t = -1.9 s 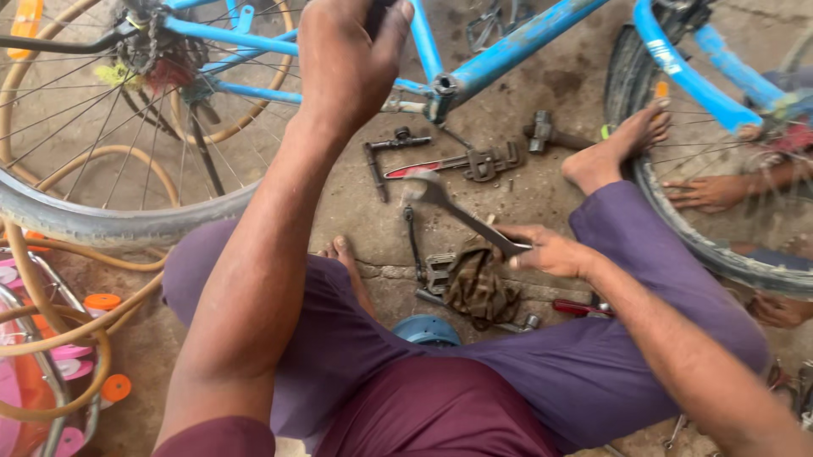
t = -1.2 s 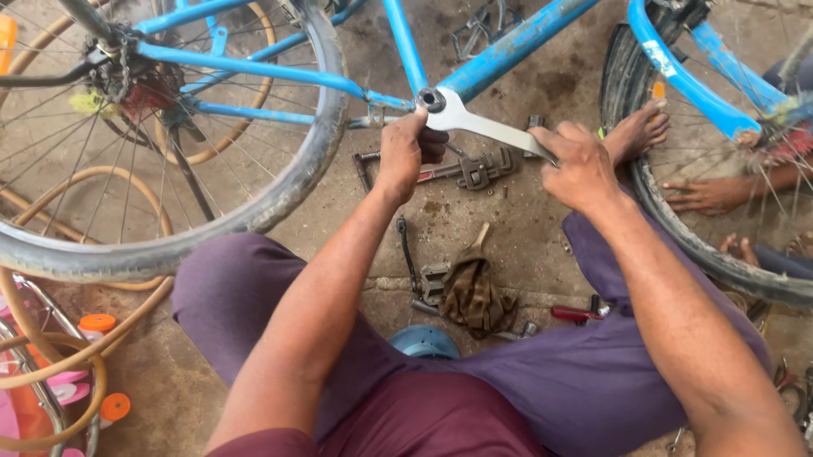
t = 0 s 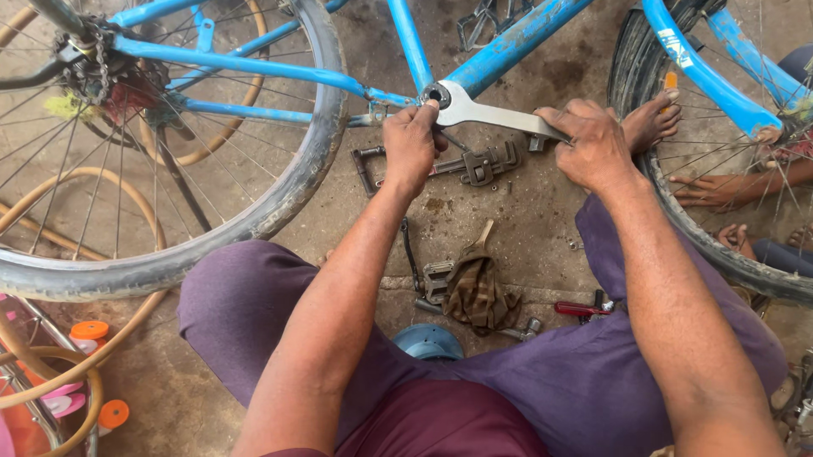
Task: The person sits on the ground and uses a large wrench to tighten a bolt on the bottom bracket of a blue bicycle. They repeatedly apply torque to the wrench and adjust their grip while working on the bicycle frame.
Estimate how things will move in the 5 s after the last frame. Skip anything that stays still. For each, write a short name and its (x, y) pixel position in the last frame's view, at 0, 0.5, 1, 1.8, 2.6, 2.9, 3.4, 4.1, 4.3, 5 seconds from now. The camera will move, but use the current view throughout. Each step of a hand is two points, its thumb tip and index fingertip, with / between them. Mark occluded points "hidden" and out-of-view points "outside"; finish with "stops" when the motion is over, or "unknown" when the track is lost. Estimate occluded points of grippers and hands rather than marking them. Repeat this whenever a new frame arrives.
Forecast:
large silver open-ended wrench: (511, 118) (500, 123) (510, 123) (507, 123) (507, 119) (508, 122) (493, 171) (518, 117) (517, 131) (516, 126)
right hand: (561, 145)/(540, 114) (553, 158)/(536, 125) (560, 148)/(538, 119) (549, 152)/(539, 120) (549, 146)/(536, 114) (554, 153)/(537, 121) (509, 214)/(517, 198) (545, 136)/(542, 109) (544, 153)/(546, 130) (538, 146)/(540, 126)

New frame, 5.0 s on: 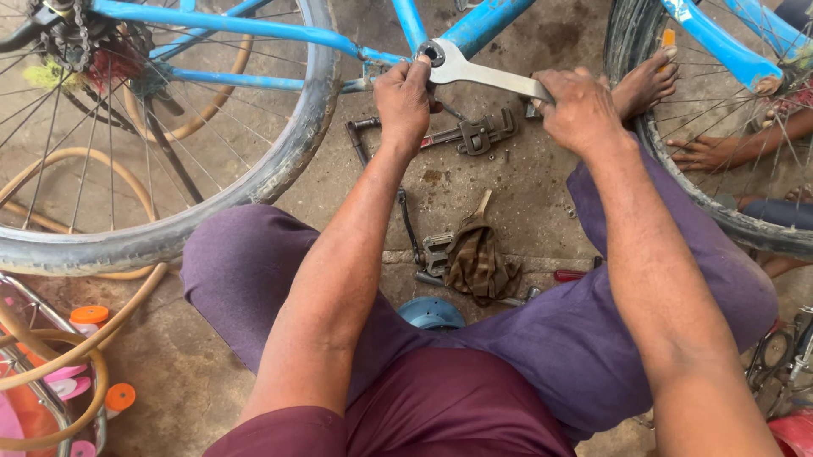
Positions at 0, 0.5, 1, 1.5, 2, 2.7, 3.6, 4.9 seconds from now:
large silver open-ended wrench: (511, 81) (508, 87) (509, 80) (508, 84) (511, 76) (508, 84) (545, 157) (448, 143)
left hand: (424, 52)/(432, 80) (422, 53)/(429, 80) (422, 50)/(431, 78) (420, 49)/(430, 76) (423, 54)/(434, 81) (421, 49)/(430, 77) (381, 58)/(379, 73) (399, 69)/(413, 85)
right hand: (534, 102)/(536, 80) (537, 110)/(544, 102) (534, 99)/(544, 91) (535, 106)/(544, 99) (542, 96)/(546, 88) (542, 105)/(546, 101) (496, 200)/(496, 191) (453, 160)/(428, 157)

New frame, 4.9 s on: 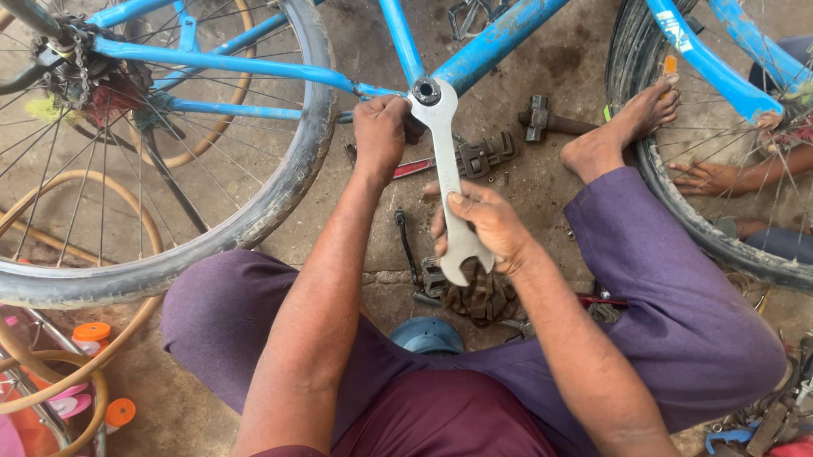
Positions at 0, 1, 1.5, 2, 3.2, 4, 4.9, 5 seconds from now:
large silver open-ended wrench: (448, 178) (457, 178) (423, 184) (394, 173) (334, 99) (549, 52) (476, 34) (476, 34)
left hand: (402, 101)/(416, 116) (452, 130)/(460, 152) (450, 138)/(449, 162) unknown
right hand: (453, 195)/(429, 190) (456, 215)/(443, 216) (409, 208)/(403, 213) (356, 189)/(350, 201) (274, 72)/(270, 98) (544, 96)/(554, 80) (471, 30)/(454, 27) (471, 28)/(457, 25)

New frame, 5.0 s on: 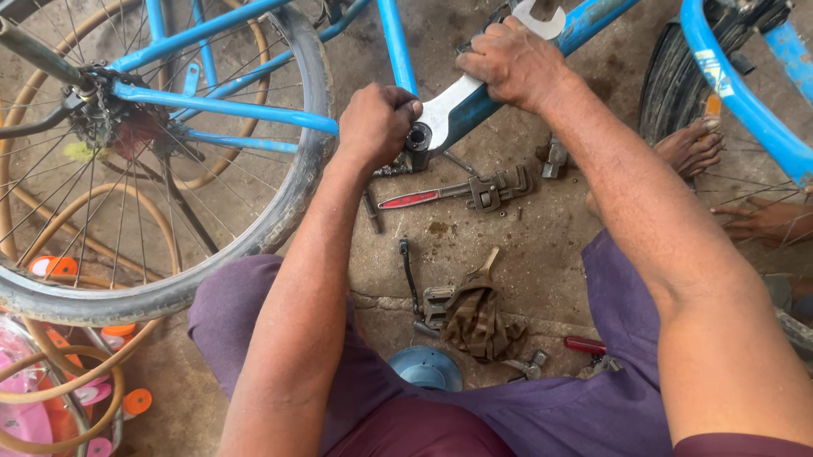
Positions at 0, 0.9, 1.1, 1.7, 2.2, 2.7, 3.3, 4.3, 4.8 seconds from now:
large silver open-ended wrench: (485, 74) (497, 86) (496, 85) (497, 82) (504, 90) (497, 83) (502, 84) (508, 95) (519, 113)
right hand: (480, 67)/(465, 64) (498, 70)/(498, 75) (497, 70)/(496, 74) (492, 62)/(487, 62) (507, 80)/(497, 77) (503, 74)/(490, 72) (502, 71)/(495, 69) (480, 128)/(524, 94) (481, 138)/(526, 113)

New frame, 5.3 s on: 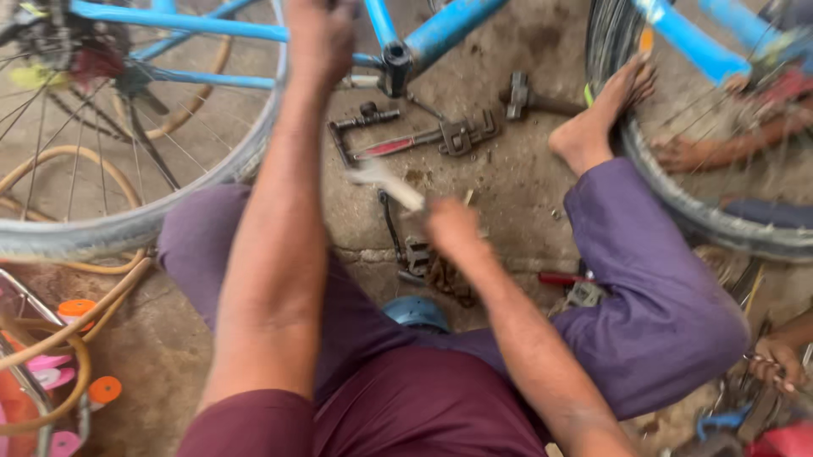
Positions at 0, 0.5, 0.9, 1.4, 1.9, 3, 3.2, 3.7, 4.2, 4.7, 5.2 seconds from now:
large silver open-ended wrench: (414, 199) (487, 84) (470, 49) (466, 46) (467, 45) (467, 47) (469, 45) (469, 49) (470, 50) (471, 58) (483, 58)
left hand: outside (457, 86)/(480, 34) (483, 57)/(480, 54) (480, 51)/(476, 48) (479, 47)/(474, 46) (480, 48)/(475, 48) (481, 46)/(474, 53) (482, 52)/(476, 50) (482, 51)/(476, 53) (484, 61)/(479, 68) (480, 53)/(475, 59)
right hand: (412, 219)/(427, 214) (504, 101)/(506, 92) (496, 64)/(498, 60) (500, 55)/(502, 56) (496, 57)/(497, 53) (495, 55)/(499, 54) (498, 53)/(501, 54) (496, 60)/(498, 59) (495, 64)/(498, 60) (500, 76)/(500, 77) (525, 83)/(528, 68)

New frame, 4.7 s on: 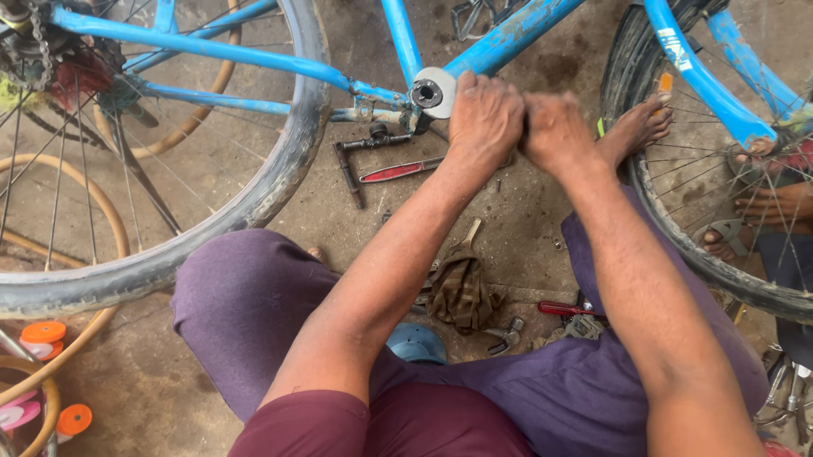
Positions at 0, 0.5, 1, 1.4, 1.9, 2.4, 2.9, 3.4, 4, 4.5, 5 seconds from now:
large silver open-ended wrench: (503, 105) (516, 106) (541, 92) (525, 111) (483, 166) (398, 261) (382, 271) stops
red-handled pipe wrench: (433, 164) (433, 164) (433, 164) (433, 164) (433, 164) (442, 178) (466, 206) (487, 155) (483, 166) (473, 176) (464, 187)
left hand: (509, 100)/(502, 105) (507, 93)/(500, 97) (547, 89)/(540, 93) (538, 108)/(528, 107) (491, 190)/(483, 180) (415, 245)/(414, 237) (406, 45)/(392, 36) (426, 24)/(412, 35) (432, 49)/(429, 45) (435, 46)/(423, 49) (174, 2)/(150, 38)
right hand: (522, 115)/(522, 115) (547, 124)/(552, 110) (580, 113)/(589, 96) (561, 116)/(558, 107) (497, 178)/(487, 171) (405, 155)/(426, 141) (449, 200)/(450, 205) (487, 185)/(476, 166) (493, 200)/(479, 180) (474, 242)/(469, 234) (448, 257)/(457, 259)

